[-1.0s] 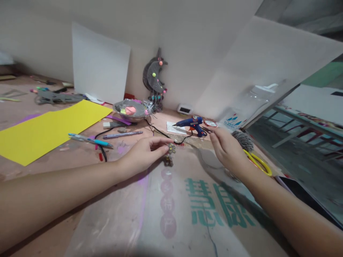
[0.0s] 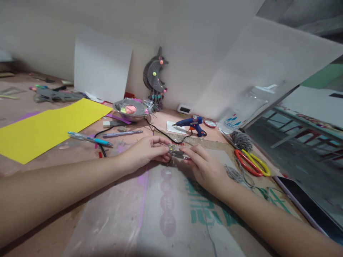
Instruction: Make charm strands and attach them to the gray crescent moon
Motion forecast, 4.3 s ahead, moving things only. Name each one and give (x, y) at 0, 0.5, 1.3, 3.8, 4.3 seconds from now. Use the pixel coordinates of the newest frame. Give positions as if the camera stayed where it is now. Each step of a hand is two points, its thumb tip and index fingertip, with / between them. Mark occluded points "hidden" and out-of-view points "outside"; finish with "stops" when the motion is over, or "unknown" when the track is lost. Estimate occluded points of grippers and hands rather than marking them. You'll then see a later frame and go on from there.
gray yarn charm strand with beads: (171, 150) (172, 151) (172, 150) (184, 152) (178, 163)
small metal snips: (181, 155) (179, 155) (188, 146) (203, 156) (198, 166)
left hand: (172, 149)/(171, 146) (172, 150)/(171, 147) (174, 150)/(174, 145) (203, 185)/(194, 192) (177, 163)/(174, 167)
right hand: (187, 159)/(180, 150) (186, 159)/(177, 152) (192, 152)/(186, 141) (191, 152)/(188, 153) (184, 160)/(183, 161)

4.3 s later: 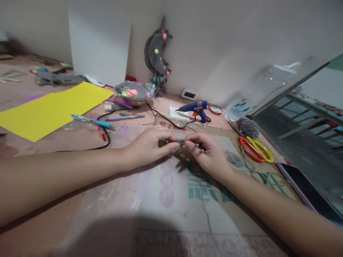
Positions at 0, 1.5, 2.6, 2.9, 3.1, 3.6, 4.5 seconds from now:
gray yarn charm strand with beads: (180, 145) (176, 145) (179, 144) (180, 145) (181, 144) (180, 153) (171, 137)
small metal snips: (199, 148) (185, 139) (197, 147) (199, 148) (200, 151) (201, 158) (187, 134)
left hand: (179, 145)/(176, 149) (174, 142)/(168, 146) (178, 142)/(176, 145) (179, 145)/(176, 147) (180, 148)/(183, 144) (181, 150)/(189, 150) (173, 132)/(172, 134)
right hand: (185, 143)/(185, 144) (190, 142)/(182, 134) (186, 144)/(182, 144) (187, 141)/(183, 138) (187, 143)/(183, 143) (188, 150)/(183, 149) (193, 136)/(185, 132)

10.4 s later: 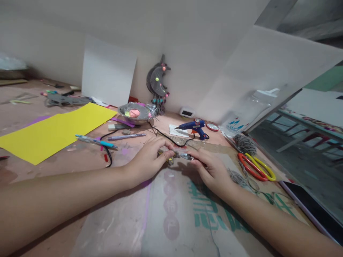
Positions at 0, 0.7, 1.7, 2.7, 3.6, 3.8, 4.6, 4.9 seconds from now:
left hand: (174, 151)/(173, 153) (174, 152)/(173, 154) (175, 151)/(174, 154) (177, 153)/(174, 157) stops

